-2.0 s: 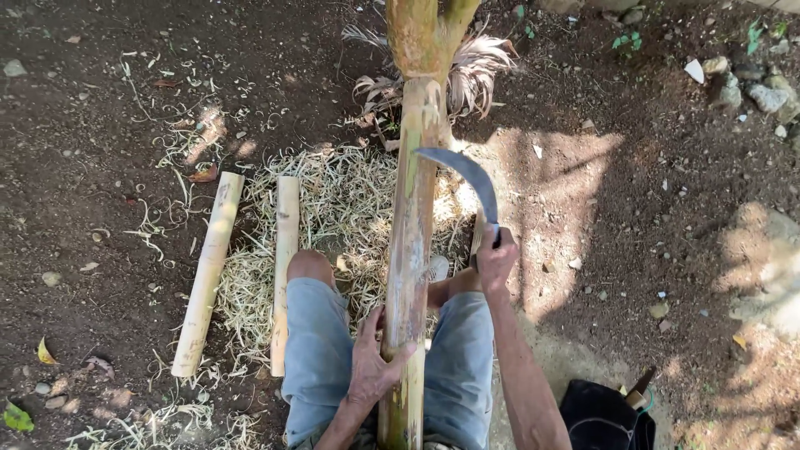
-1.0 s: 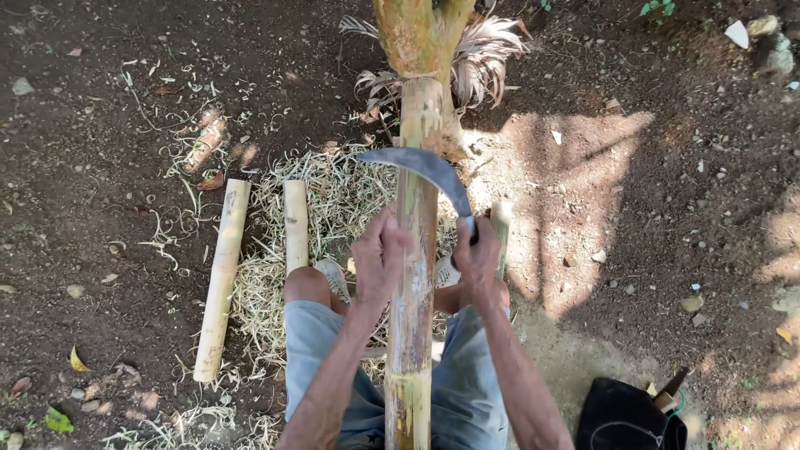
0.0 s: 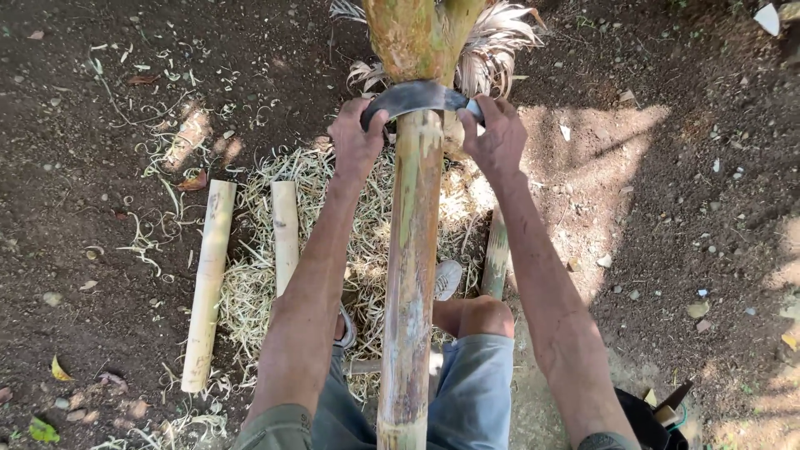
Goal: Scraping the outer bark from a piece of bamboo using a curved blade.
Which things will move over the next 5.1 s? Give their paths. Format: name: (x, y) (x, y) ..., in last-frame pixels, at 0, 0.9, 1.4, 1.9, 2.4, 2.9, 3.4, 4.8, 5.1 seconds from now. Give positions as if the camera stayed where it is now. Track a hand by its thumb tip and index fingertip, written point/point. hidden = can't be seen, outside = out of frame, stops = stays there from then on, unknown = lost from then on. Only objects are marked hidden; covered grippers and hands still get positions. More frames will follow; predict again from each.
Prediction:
curved sickle with black handle: (432, 96) (464, 96) (466, 92) (464, 114) (460, 121) (457, 130) (457, 185) (467, 113) (464, 104)
left hand: (382, 115)/(376, 114) (417, 91)/(411, 82) (419, 92)/(405, 78) (414, 110)/(405, 104) (407, 110)/(398, 98) (406, 120)/(404, 113) (405, 181)/(401, 183) (420, 100)/(414, 98) (414, 101)/(413, 97)
right hand: (462, 111)/(474, 107) (501, 133)/(498, 134) (475, 110)/(494, 130) (473, 134)/(485, 144) (470, 141)/(484, 154) (468, 146)/(483, 161) (466, 201)/(481, 208) (473, 131)/(485, 148) (473, 121)/(487, 133)

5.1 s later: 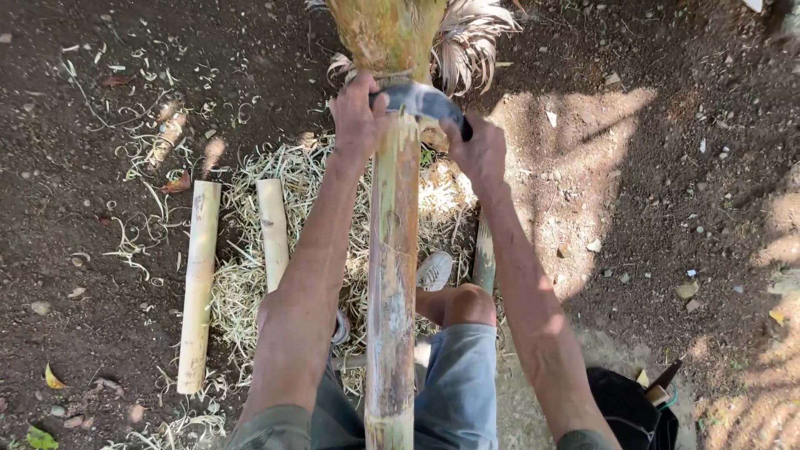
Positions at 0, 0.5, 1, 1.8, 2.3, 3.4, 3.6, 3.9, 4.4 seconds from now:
curved sickle with black handle: (435, 103) (436, 146) (436, 163) (442, 85) (437, 103) (438, 141) (436, 132) (436, 187) (442, 125)
left hand: (384, 102)/(382, 98) (384, 140)/(377, 146) (384, 158)/(379, 159) (395, 79)/(382, 58) (391, 95)/(381, 90) (387, 137)/(381, 134) (388, 127)/(381, 123) (384, 179)/(379, 178) (390, 121)/(383, 119)
right hand: (445, 119)/(462, 130) (443, 163)/(459, 178) (446, 181)/(460, 192) (448, 101)/(461, 116) (442, 119)/(456, 127) (446, 157)/(462, 168) (442, 150)/(455, 160) (441, 202)/(454, 211) (446, 142)/(462, 159)

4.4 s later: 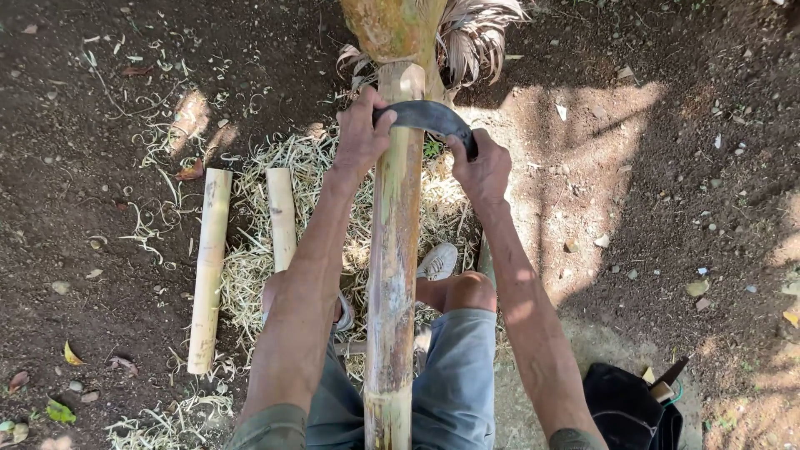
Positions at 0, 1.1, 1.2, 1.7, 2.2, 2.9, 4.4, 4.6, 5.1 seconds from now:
curved sickle with black handle: (444, 119) (448, 121) (451, 106) (452, 77) (444, 95) (437, 100) (438, 97) (442, 80) (441, 110)
left hand: (391, 115)/(384, 113) (392, 117)/(391, 112) (397, 98)/(393, 94) (403, 68)/(395, 54) (394, 79)/(385, 59) (392, 96)/(369, 51) (399, 84)/(395, 64) (406, 72)/(401, 51) (399, 93)/(395, 59)
right hand: (448, 137)/(464, 154) (452, 146)/(463, 138) (470, 130)/(471, 132) (466, 100)/(465, 100) (456, 118)/(456, 122) (454, 128)/(457, 132) (454, 127)/(451, 132) (455, 110)/(452, 110) (453, 140)/(452, 141)

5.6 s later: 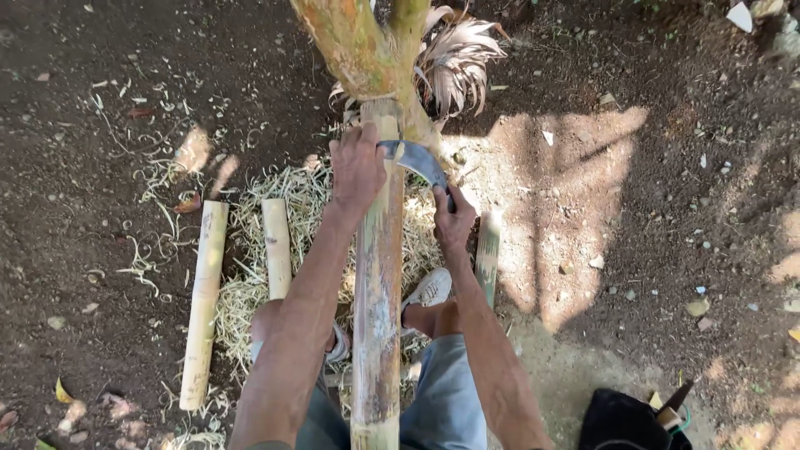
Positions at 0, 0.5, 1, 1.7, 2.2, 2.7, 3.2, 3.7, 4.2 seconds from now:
curved sickle with black handle: (425, 162) (428, 247) (458, 240) (456, 216) (426, 136) (426, 132) (431, 161) (426, 151) (423, 135)
long partly scraped bamboo pole: (378, 279) (378, 279) (389, 295) (396, 290) (393, 274) stops
left hand: (383, 146)/(377, 138) (375, 249)/(373, 240) (396, 405)/(354, 354) (376, 359)/(353, 325) (366, 136)/(359, 116) (373, 139)/(363, 130) (375, 169)/(371, 165) (366, 158)/(365, 162) (361, 142)/(361, 144)
right hand: (436, 187)/(441, 183) (441, 266)/(440, 269) (466, 282)/(460, 282) (468, 257)/(472, 269) (446, 154)/(458, 162) (442, 151)/(453, 151) (450, 178)/(461, 186) (447, 167)/(462, 171) (443, 152)/(456, 153)

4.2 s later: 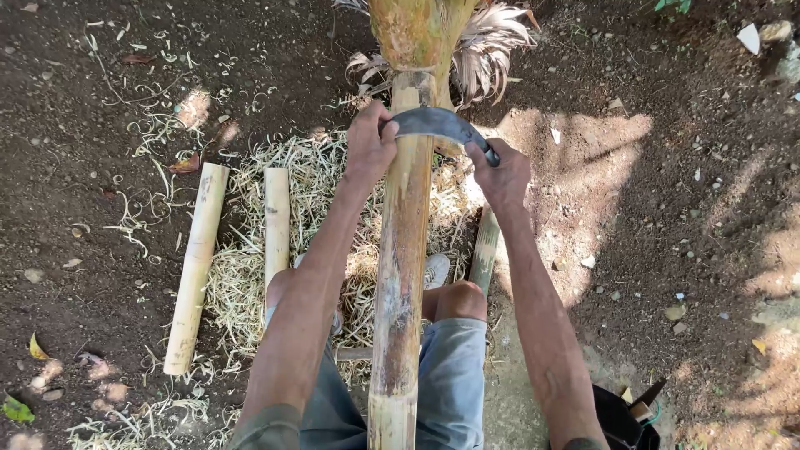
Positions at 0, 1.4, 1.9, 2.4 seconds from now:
curved sickle with black handle: (452, 126) (452, 175) (456, 97) (459, 94)
left hand: (392, 126)/(392, 128) (394, 175)/(391, 176) (401, 95)/(396, 88) (410, 88)/(398, 74)
right hand: (469, 145)/(481, 148) (470, 195)/(475, 202) (471, 119)/(477, 129) (468, 118)/(478, 131)

